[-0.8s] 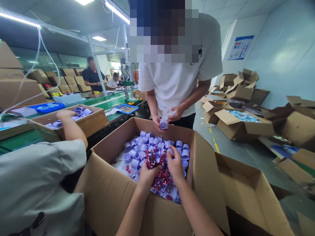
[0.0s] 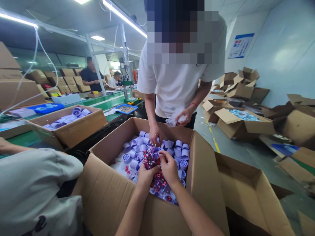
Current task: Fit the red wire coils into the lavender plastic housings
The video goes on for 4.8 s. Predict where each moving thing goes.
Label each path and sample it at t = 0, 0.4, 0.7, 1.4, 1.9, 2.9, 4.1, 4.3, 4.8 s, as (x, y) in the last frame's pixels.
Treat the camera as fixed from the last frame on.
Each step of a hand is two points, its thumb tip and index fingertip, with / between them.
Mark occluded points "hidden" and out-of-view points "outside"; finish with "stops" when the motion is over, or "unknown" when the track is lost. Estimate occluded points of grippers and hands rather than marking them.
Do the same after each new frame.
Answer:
bunch of red wire coils: (155, 168) (153, 167) (153, 167) (152, 169) (158, 170) (158, 170) (166, 171) (161, 170) (161, 168)
left hand: (161, 166)/(158, 160) (161, 165)/(156, 160) (160, 164)/(157, 159) (157, 162)/(152, 160) (166, 167)/(161, 159) (160, 161)/(156, 158) (161, 167)/(156, 163) (157, 162)/(150, 161) (161, 159)/(159, 161)
right hand: (161, 154)/(158, 153) (157, 156)/(153, 155) (156, 157)/(152, 156) (153, 158)/(147, 161) (161, 153)/(158, 154) (159, 154)/(159, 156) (193, 151)/(195, 148) (195, 150)/(196, 149) (174, 147)/(171, 148)

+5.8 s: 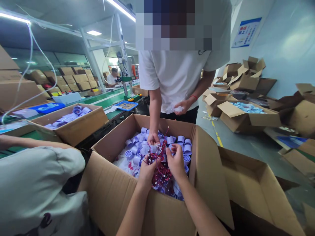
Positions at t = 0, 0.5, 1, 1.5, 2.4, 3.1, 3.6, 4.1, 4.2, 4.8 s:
left hand: (163, 159)/(157, 155) (156, 161)/(154, 158) (151, 157)/(147, 156) (152, 156)/(148, 156) (158, 159)/(154, 157) (156, 158)/(152, 157) (163, 164)/(159, 159) (166, 168)/(163, 162) (166, 168)/(163, 162) (164, 165)/(160, 161)
right hand: (167, 148)/(169, 147) (160, 158)/(156, 155) (169, 151)/(166, 149) (175, 146)/(175, 144) (164, 150)/(163, 148) (163, 154)/(163, 155) (169, 146)/(165, 146) (170, 147)/(167, 147) (170, 148)/(168, 147) (164, 148)/(161, 149)

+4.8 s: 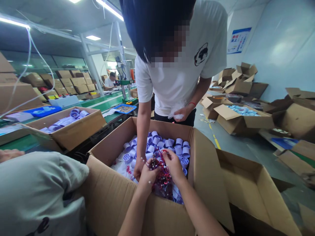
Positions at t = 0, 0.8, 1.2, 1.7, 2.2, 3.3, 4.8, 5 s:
left hand: (162, 168)/(158, 164) (160, 166)/(156, 163) (161, 165)/(156, 162) (158, 162)/(154, 161) (157, 161)/(151, 162) (161, 162)/(157, 162) (159, 161)/(155, 158) (159, 160)/(155, 160)
right hand: (162, 151)/(159, 152) (162, 151)/(159, 152) (162, 154)/(159, 153) (157, 156)/(153, 159) (161, 155)/(158, 152) (160, 156)/(157, 157) (157, 159)/(152, 158) (163, 156)/(158, 152)

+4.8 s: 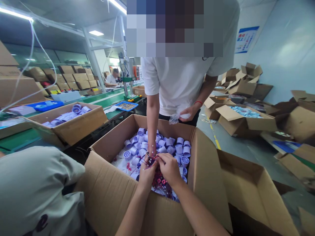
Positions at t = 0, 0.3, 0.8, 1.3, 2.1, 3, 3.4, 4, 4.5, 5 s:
left hand: (160, 160)/(156, 156) (160, 159)/(156, 158) (151, 156)/(148, 158) unknown
right hand: (158, 158)/(153, 157) (164, 154)/(159, 151) (150, 171)/(147, 168) (162, 153)/(157, 156) (163, 150)/(161, 150) (160, 154)/(160, 151) (160, 153)/(158, 152) (161, 152)/(158, 150) (158, 152)/(156, 153) (158, 156)/(153, 153)

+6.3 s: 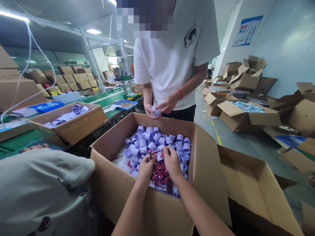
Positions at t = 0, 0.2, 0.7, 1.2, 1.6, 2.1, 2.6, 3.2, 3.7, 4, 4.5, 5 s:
left hand: (160, 154)/(158, 152) (160, 154)/(160, 155) (158, 153)/(156, 151) (168, 161)/(166, 162) (167, 162)/(164, 166) (164, 159)/(161, 164) (163, 157)/(161, 160) (159, 156)/(161, 157) (159, 155)/(160, 154) (160, 157)/(161, 155) (157, 156)/(156, 155) (160, 159)/(157, 150)
right hand: (163, 148)/(160, 152) (162, 148)/(159, 151) (164, 149)/(161, 149) (161, 148)/(159, 149) (167, 146)/(166, 146) (169, 145)/(167, 145) (164, 148)/(163, 148) (156, 152)/(151, 154) (165, 149)/(163, 144) (157, 153)/(152, 153) (163, 150)/(159, 148) (157, 154)/(153, 156)

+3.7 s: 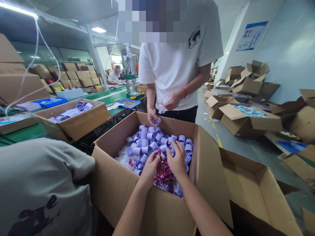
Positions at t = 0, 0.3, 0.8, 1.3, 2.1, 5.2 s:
left hand: (162, 154)/(162, 153) (163, 156)/(163, 154) (159, 155)/(158, 154) (163, 158)/(159, 149) (162, 155)/(162, 152) (154, 162)/(153, 156)
right hand: (167, 148)/(166, 144) (159, 152)/(155, 152) (166, 150)/(161, 147) (159, 153)/(156, 155) (170, 148)/(168, 144) (156, 153)/(154, 153)

